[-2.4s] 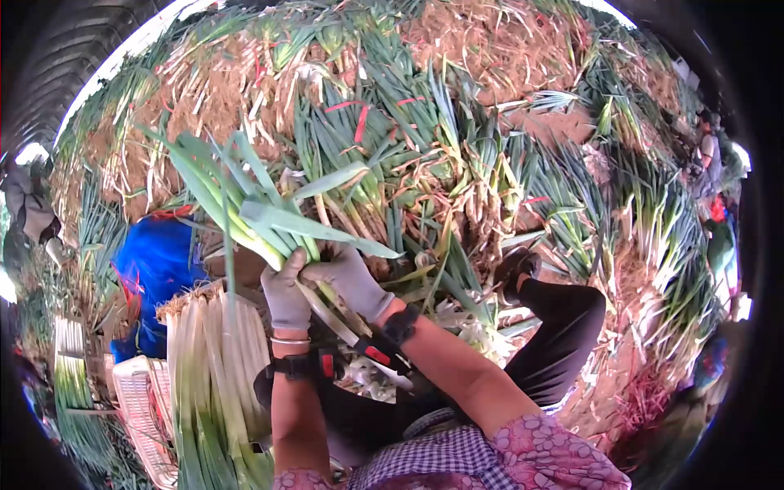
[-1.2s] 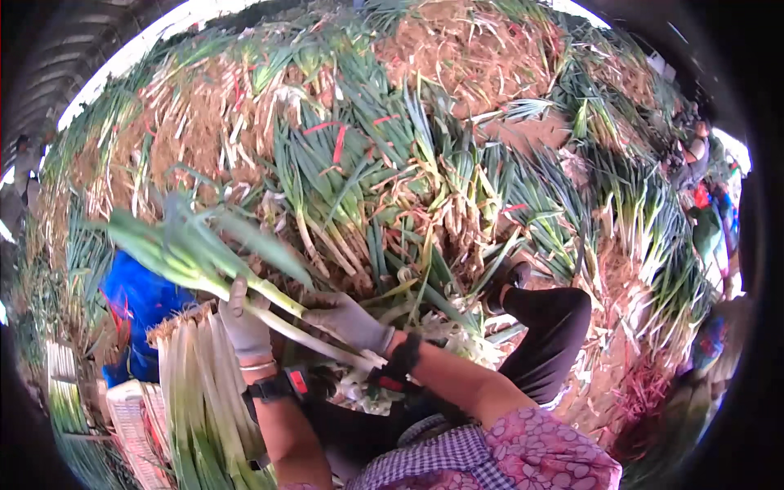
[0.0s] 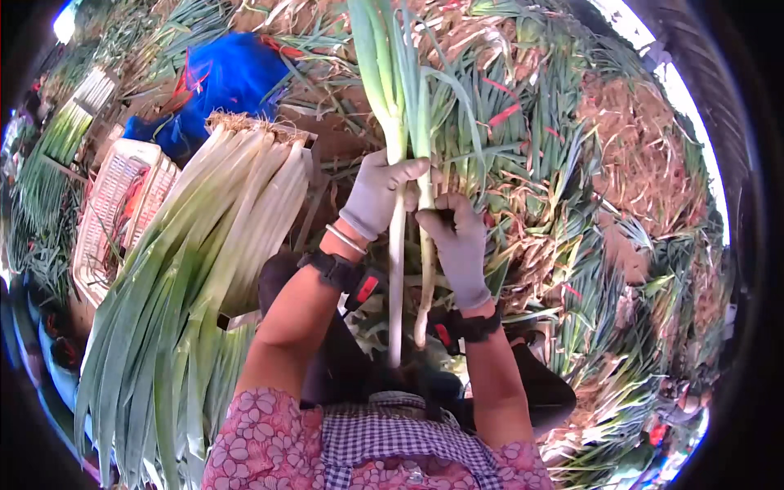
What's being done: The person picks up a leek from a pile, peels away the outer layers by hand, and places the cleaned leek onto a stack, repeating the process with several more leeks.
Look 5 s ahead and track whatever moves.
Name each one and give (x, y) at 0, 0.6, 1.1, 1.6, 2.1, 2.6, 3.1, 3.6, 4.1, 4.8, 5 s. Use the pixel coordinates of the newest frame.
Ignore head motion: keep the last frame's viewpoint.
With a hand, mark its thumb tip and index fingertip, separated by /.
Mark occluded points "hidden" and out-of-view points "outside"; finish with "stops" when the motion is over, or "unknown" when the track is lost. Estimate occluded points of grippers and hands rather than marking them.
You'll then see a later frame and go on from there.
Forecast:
long leek with light green leaves: (397, 184) (400, 199) (382, 176) (393, 191) (361, 175) (354, 170) (374, 172) (373, 169) (398, 182) (387, 185) (405, 190)
thin leek: (424, 178) (426, 203) (410, 183) (420, 193) (382, 169) (378, 144) (377, 145) (387, 152) (413, 158) (401, 164) (424, 176)
left hand: (423, 160)/(429, 162) (432, 166)/(428, 165) (408, 141)/(404, 137) (421, 158)/(417, 156) (383, 136)/(377, 138) (368, 122)/(366, 126) (366, 122)/(367, 121) (379, 128)/(380, 129) (417, 147)/(421, 153) (400, 144)/(400, 146) (428, 156)/(422, 161)
right hand: (424, 214)/(437, 208) (433, 252)/(447, 251) (454, 295)/(464, 275) (420, 224)/(435, 219) (454, 347)/(450, 336) (437, 301)/(438, 279) (490, 351)/(485, 340) (538, 319)/(549, 299) (456, 244)/(465, 217) (511, 305)/(510, 300) (469, 271)/(485, 251)

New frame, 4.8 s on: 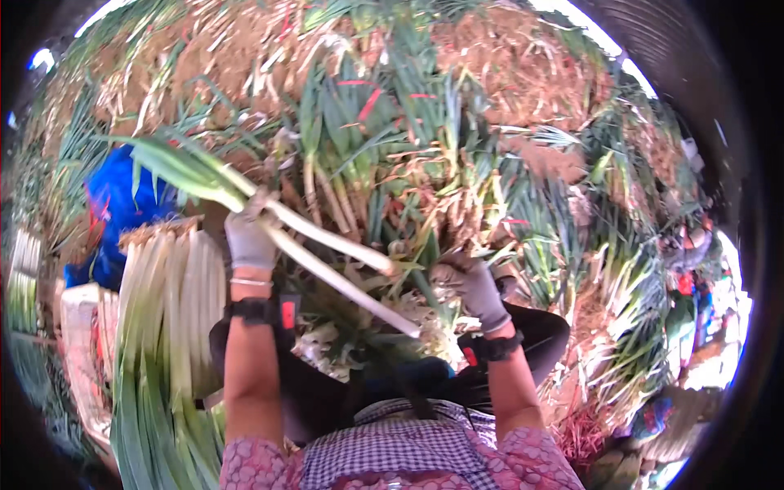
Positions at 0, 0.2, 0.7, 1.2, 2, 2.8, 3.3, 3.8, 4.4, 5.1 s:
long leek with light green leaves: (270, 230) (284, 227) (288, 236) (275, 228) (282, 238) (273, 234) (275, 235) (272, 233) (269, 231) (281, 217)
thin leek: (272, 207) (290, 208) (291, 209) (281, 204) (289, 217) (279, 215) (280, 213) (280, 217) (277, 211) (288, 196)
left hand: (262, 191)/(266, 192) (287, 189)/(287, 195) (298, 196)/(301, 202) (278, 181)/(276, 186) (287, 200)/(290, 206) (271, 194)/(278, 203) (273, 195)/(278, 199) (277, 200)/(280, 209) (272, 192)/(274, 204) (288, 187)/(291, 194)
right hand: (434, 273)/(433, 269) (370, 266)/(376, 241) (349, 279)/(358, 269) (392, 355)/(390, 346) (349, 298)/(355, 291) (358, 282)/(358, 269) (365, 287)/(362, 259) (372, 280)/(379, 266) (388, 327)/(379, 322) (393, 331)/(384, 324)

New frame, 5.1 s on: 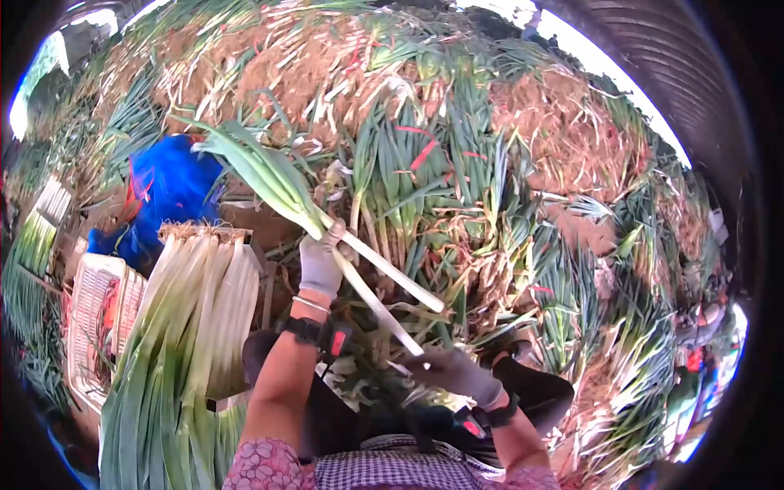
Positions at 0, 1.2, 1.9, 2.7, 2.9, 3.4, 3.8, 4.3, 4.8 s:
long leek with light green leaves: (331, 251) (308, 245) (517, 322) (57, 204) (41, 333) (124, 354) (159, 310) hidden hidden
thin leek: (341, 233) (674, 335) hidden hidden hidden hidden hidden hidden hidden
left hand: (342, 224)/(344, 231) (308, 220)/(311, 204) (459, 314)/(460, 308) (60, 237)/(40, 155) (57, 362)/(33, 331) (131, 358)/(129, 351) (171, 312)/(163, 292) (456, 308)/(461, 291) (478, 276)/(476, 275)
right hand: (416, 374)/(409, 367) (650, 379)/(655, 372) (536, 320)/(525, 317) (480, 312)/(465, 304) (435, 321)/(422, 318) (398, 348)/(389, 347) (385, 341)/(384, 336) (484, 316)/(486, 321) (491, 308)/(488, 309)

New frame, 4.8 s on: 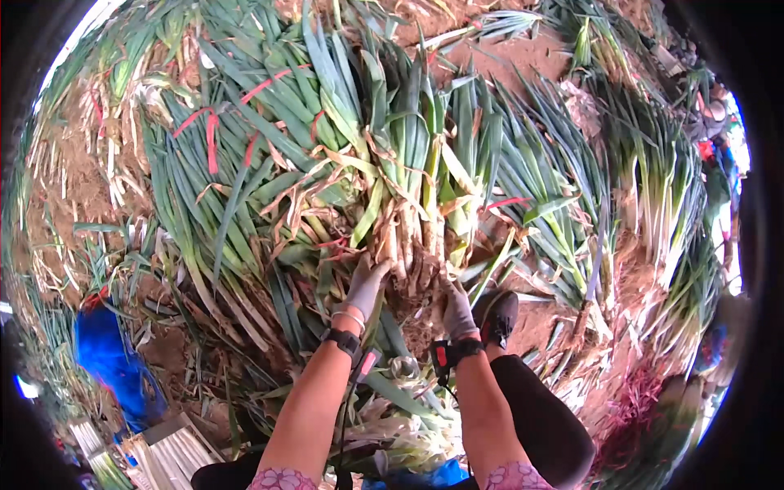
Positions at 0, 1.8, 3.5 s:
bunch of unpeeled leeks: (423, 190) (460, 110) (447, 196)
left hand: (388, 259)/(388, 250) (414, 378)/(419, 367) (325, 421)/(338, 412)
right hand: (440, 277)/(437, 274) (522, 139)/(493, 115) (363, 277)/(370, 260)

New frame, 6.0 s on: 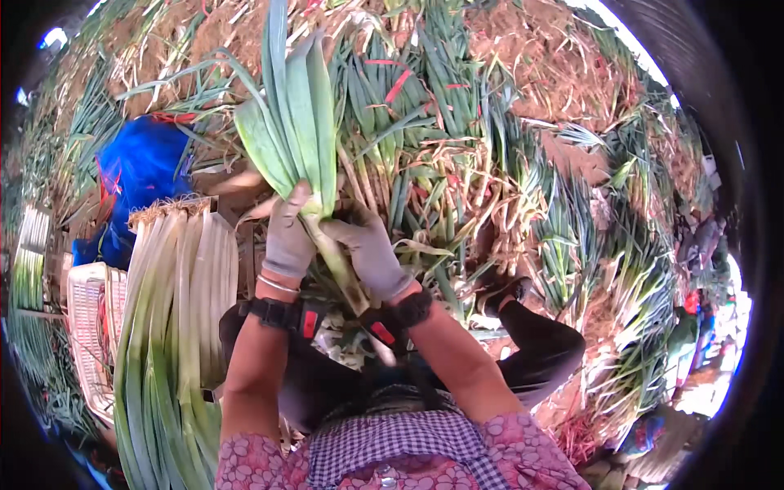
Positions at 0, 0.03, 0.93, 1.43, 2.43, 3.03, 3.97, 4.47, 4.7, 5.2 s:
thick leek with broad leaves: (311, 218) (313, 219) (320, 193) (343, 198) (226, 177) (242, 174) (255, 163) (259, 171) (266, 173) (248, 176)
left hand: (292, 179)/(315, 169) (302, 181)/(322, 171) (307, 171)/(317, 166) (338, 179)/(341, 172) (198, 160)/(206, 150) (224, 161)/(232, 146) (277, 154)/(276, 151) (276, 157)/(272, 157) (275, 160)/(271, 159) (251, 156)/(253, 157)
right hand: (335, 231)/(332, 213) (326, 223)/(324, 205) (370, 254)/(383, 212) (341, 210)/(341, 182) (453, 324)/(465, 311) (407, 282)/(388, 276) (374, 236)/(381, 215) (415, 218)/(425, 218) (361, 232)/(371, 215) (400, 267)/(399, 256)

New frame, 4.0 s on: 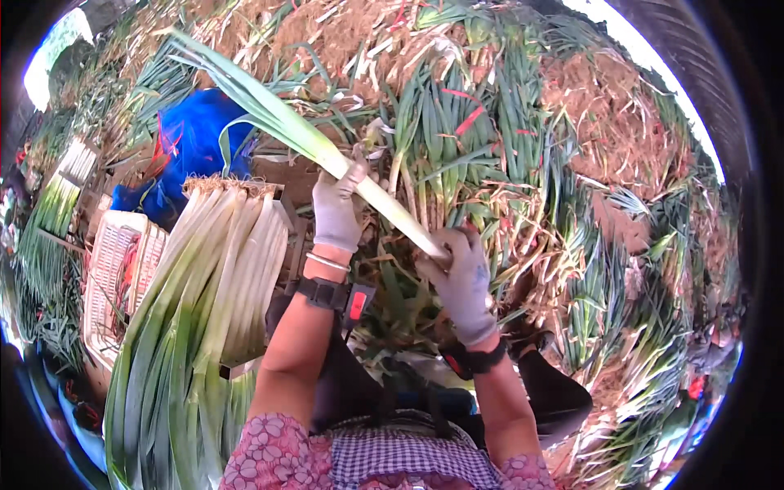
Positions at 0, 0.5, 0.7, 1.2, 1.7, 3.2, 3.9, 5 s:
thick leek with broad leaves: (337, 165) (338, 173) (345, 178) (328, 175) (431, 210) (150, 298) hidden hidden
left hand: (360, 162)/(358, 159) (357, 164)/(353, 163) (356, 167)/(351, 165) (335, 157)/(335, 158) (421, 241)/(428, 234) (139, 309)/(133, 307) (277, 242)/(283, 224) (431, 306)/(437, 285)
right hand: (430, 261)/(443, 243) (472, 253)/(481, 255) (420, 254)/(434, 241) (447, 296)/(448, 285) (500, 247)/(494, 225) (376, 301)/(367, 298) (474, 269)/(489, 262) (439, 306)/(452, 289)

